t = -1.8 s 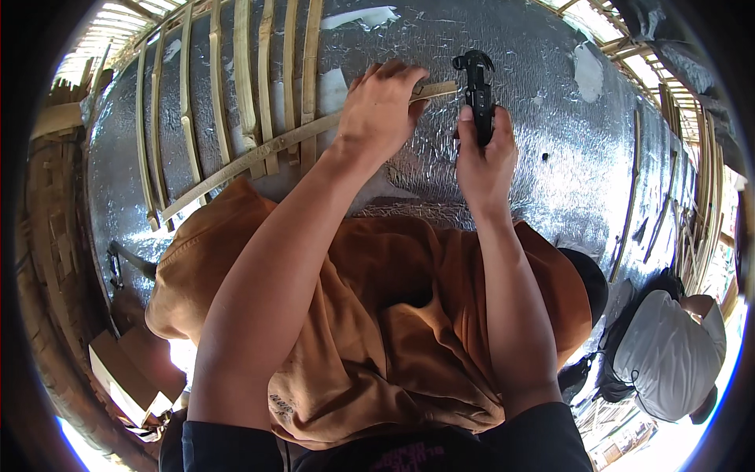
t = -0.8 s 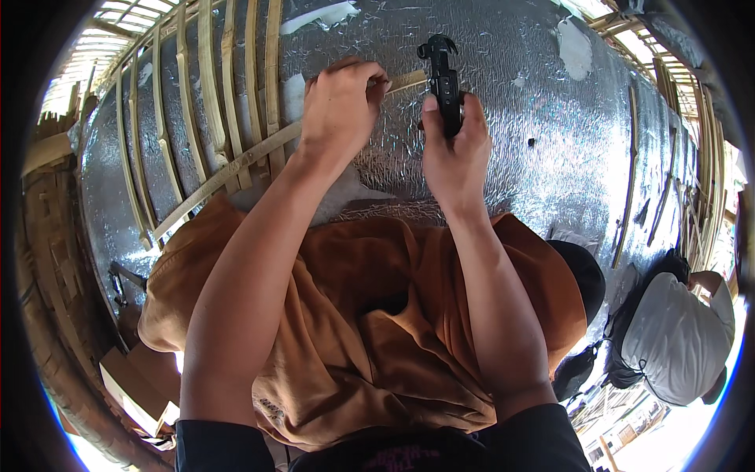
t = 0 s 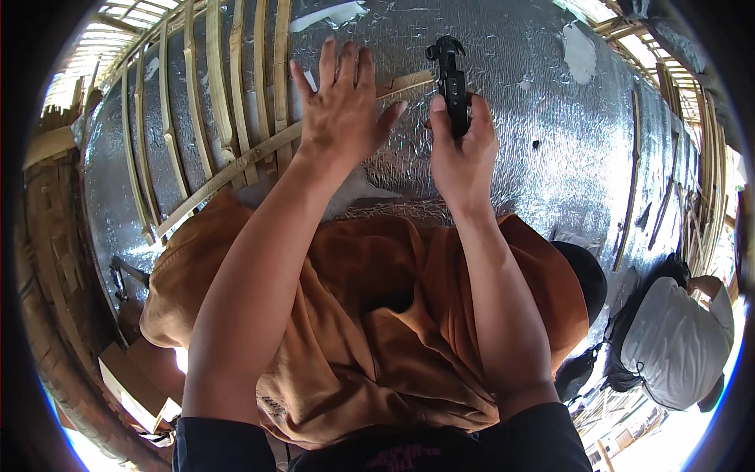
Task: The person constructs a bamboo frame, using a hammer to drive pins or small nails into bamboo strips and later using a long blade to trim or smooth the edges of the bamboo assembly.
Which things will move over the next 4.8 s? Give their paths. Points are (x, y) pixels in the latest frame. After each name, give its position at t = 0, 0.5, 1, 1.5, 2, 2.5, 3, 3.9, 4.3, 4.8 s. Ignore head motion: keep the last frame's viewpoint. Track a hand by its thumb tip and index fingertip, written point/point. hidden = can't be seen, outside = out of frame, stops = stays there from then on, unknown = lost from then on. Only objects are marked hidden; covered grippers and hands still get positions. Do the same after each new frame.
black claw hammer: (452, 83) (425, 100) (437, 99) (457, 90) (431, 99) (440, 98) (448, 91) (431, 100) (435, 94) (447, 88)
left hand: (394, 98)/(374, 55) (391, 104)/(351, 52) unknown
right hand: (436, 102)/(450, 109) (424, 126)/(442, 112) (427, 134)/(448, 118) (434, 130)/(459, 98) (424, 136)/(442, 120) (424, 143)/(440, 119) (450, 113)/(454, 119) (433, 120)/(439, 127) (433, 116)/(443, 120) (441, 106)/(448, 111)

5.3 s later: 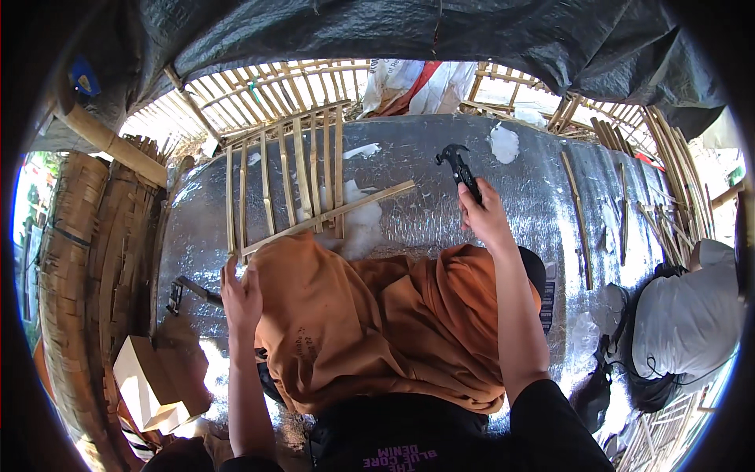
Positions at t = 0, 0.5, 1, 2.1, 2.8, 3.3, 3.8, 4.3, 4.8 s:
black claw hammer: (464, 175) (470, 214) (463, 209) (463, 211) (464, 211) (464, 210) (464, 211) (449, 200) (417, 196)
left hand: (256, 265)/(241, 256) (243, 286)/(241, 289) (228, 302)/(224, 297) (397, 219)/(381, 187) (397, 228)/(381, 191) (398, 228)/(388, 189) (399, 228)/(382, 191) (401, 226)/(381, 191) (407, 226)/(386, 196)
right hand: (461, 187)/(463, 196) (461, 220)/(465, 228) (454, 218)/(456, 227) (462, 220)/(463, 227) (463, 220)/(463, 227) (463, 220)/(463, 227) (463, 220)/(463, 228) (449, 214)/(450, 220) (419, 207)/(426, 194)

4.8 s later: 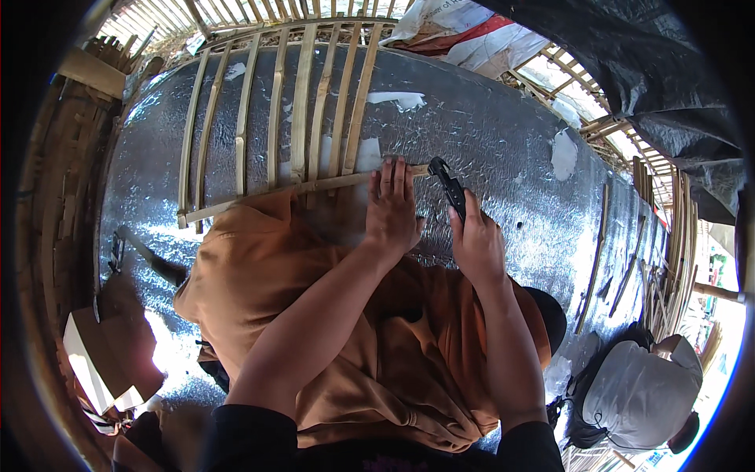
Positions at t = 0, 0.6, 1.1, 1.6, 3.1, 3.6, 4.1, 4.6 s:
black claw hammer: (453, 190) (442, 183) (440, 182) (444, 183) (435, 191) stops
right hand: (452, 209)/(465, 192) (443, 204)/(457, 184) (440, 205)/(455, 184) (442, 207)/(457, 189) (437, 211)/(452, 188) stops

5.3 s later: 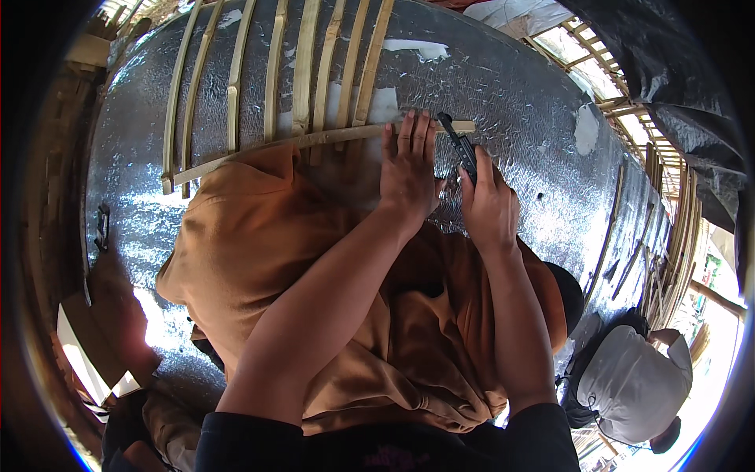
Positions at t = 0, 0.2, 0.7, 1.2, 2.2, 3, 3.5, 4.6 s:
black claw hammer: (462, 150) (458, 152) (465, 143) (473, 146) (490, 135) (471, 141) (469, 137) (505, 135)
left hand: (442, 177)/(429, 126) (441, 180)/(427, 130) (443, 177)/(429, 125) (447, 175)/(434, 123) (446, 173)/(435, 119) (444, 173)/(438, 121) (448, 173)/(439, 123) (445, 147)/(463, 109)
right hand: (465, 171)/(481, 147) (460, 174)/(474, 148) (467, 173)/(481, 148) (470, 169)/(484, 146) (485, 155)/(496, 142) (471, 163)/(485, 145) (471, 169)/(489, 150) (499, 148)/(498, 152)

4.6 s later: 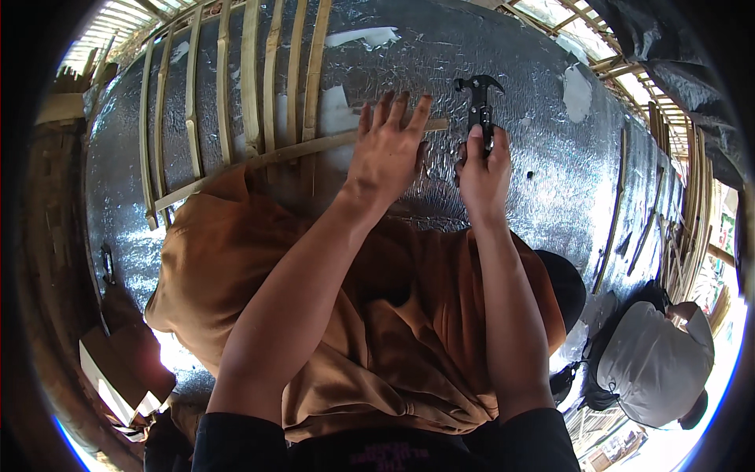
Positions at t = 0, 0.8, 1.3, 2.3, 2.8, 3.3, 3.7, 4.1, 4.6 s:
black claw hammer: (479, 113) (469, 116) (461, 118) (462, 117) (443, 137) (448, 136) (437, 143) (445, 139) (458, 134)
left hand: (412, 138)/(423, 93) (405, 117)/(406, 111) (405, 116)/(401, 109) (406, 126)/(405, 118) (405, 126)/(402, 118) (407, 126)/(405, 119) stops
right hand: (474, 130)/(476, 133) (460, 129)/(464, 134) (453, 133)/(457, 138) (454, 136)/(459, 137) (443, 164)/(457, 148) (445, 165)/(463, 146) (435, 174)/(454, 152) (442, 169)/(462, 148) (443, 169)/(466, 146)

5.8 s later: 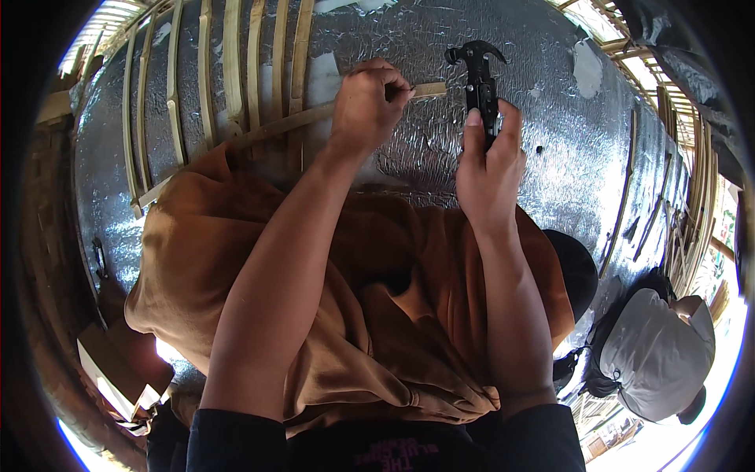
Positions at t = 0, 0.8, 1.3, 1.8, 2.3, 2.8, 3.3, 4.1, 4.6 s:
black claw hammer: (481, 92) (469, 90) (466, 82) (465, 84) (467, 83) (434, 82) (458, 84) (435, 96) (431, 98)
left hand: (408, 94)/(403, 89) (406, 92)/(404, 88) (409, 91)/(405, 85) (412, 91)/(409, 62) (378, 98)/(370, 79) (377, 85)/(357, 43) (393, 92)/(363, 42) unknown
right hand: (471, 116)/(487, 106) (462, 110)/(473, 104) (460, 109)/(471, 103) (457, 107)/(460, 109) (459, 104)/(455, 110) (437, 117)/(452, 99) (446, 121)/(470, 97) (434, 129)/(455, 103) (428, 134)/(450, 102)

